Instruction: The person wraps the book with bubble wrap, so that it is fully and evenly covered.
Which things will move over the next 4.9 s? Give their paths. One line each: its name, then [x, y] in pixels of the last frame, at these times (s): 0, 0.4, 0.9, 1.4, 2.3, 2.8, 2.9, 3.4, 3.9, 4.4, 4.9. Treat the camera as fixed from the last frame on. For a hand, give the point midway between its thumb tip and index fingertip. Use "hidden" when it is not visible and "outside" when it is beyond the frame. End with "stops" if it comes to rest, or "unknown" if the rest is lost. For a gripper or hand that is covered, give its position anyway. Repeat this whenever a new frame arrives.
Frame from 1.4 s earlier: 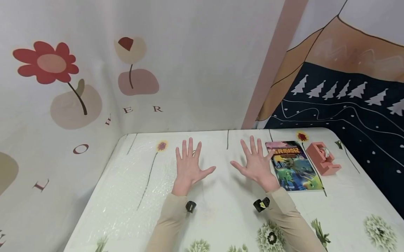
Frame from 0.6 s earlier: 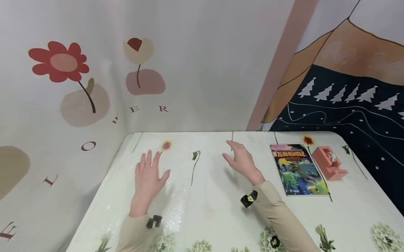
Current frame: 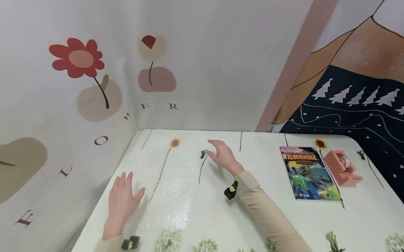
clear bubble wrap sheet: [158, 180] [158, 180] [158, 180] [158, 180] [155, 181] [158, 181] [158, 181] [166, 183] [176, 182] [192, 182] [210, 183]
left hand: [130, 182] [117, 196] [98, 209] [91, 214] [93, 213] [94, 208] [94, 207] [101, 205] [114, 199] [128, 195] [146, 190]
right hand: [202, 146] [191, 149] [189, 146] [190, 145] [190, 143] [193, 144] [194, 144] [205, 143] [222, 143] [241, 146] [263, 152]

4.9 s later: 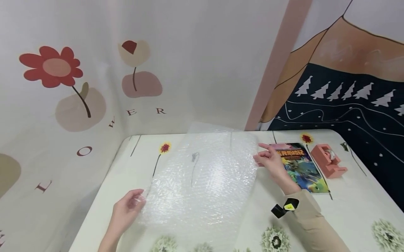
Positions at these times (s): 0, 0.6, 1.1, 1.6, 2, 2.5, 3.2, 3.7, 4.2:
clear bubble wrap sheet: [202, 184] [220, 186] [229, 189] stops
left hand: [138, 197] [158, 192] [168, 189] [172, 190] [174, 191] [174, 192] [193, 185] [223, 184] [261, 194]
right hand: [253, 150] [273, 157] [281, 165] [283, 168] [283, 169] [282, 171] [300, 172] [311, 176] [316, 179]

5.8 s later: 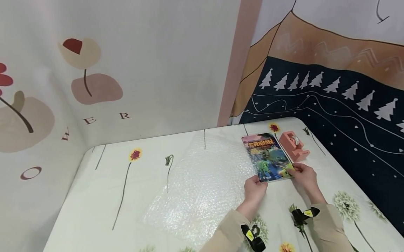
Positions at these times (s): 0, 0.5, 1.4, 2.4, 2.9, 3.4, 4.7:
colorful dinosaur book: [268, 157] [270, 157] [282, 157] [295, 155] [277, 151] [253, 151] [216, 173]
left hand: [258, 180] [257, 177] [265, 180] [272, 183] [255, 180] [229, 177] [192, 197]
right hand: [287, 169] [289, 166] [303, 166] [321, 175] [300, 171] [270, 167] [229, 192]

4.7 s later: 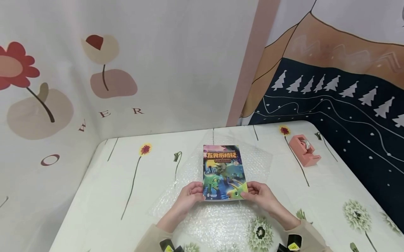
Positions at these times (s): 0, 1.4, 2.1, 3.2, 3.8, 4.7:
clear bubble wrap sheet: [217, 188] [217, 188] [217, 188] [217, 185] [218, 179] [219, 177]
left hand: [199, 194] [196, 198] [201, 173] [204, 176] [202, 172] [208, 181]
right hand: [236, 192] [235, 201] [228, 229] [225, 238] [223, 191] [220, 177]

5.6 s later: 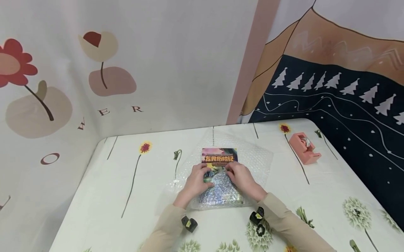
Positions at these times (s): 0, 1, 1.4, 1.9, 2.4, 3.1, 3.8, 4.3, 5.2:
right hand: [220, 172] [215, 137] [215, 133] [214, 131] [215, 138] [216, 159] [215, 164] [216, 169] [243, 147]

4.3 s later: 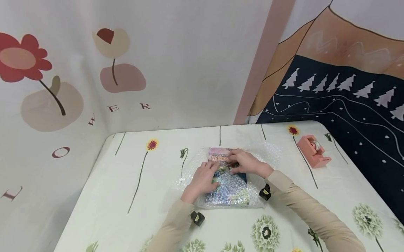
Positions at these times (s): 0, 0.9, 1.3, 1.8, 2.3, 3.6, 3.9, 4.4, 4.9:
right hand: [223, 169] [250, 148] [273, 149] [267, 153] [253, 146] [217, 155] [218, 157] [217, 157] [225, 169]

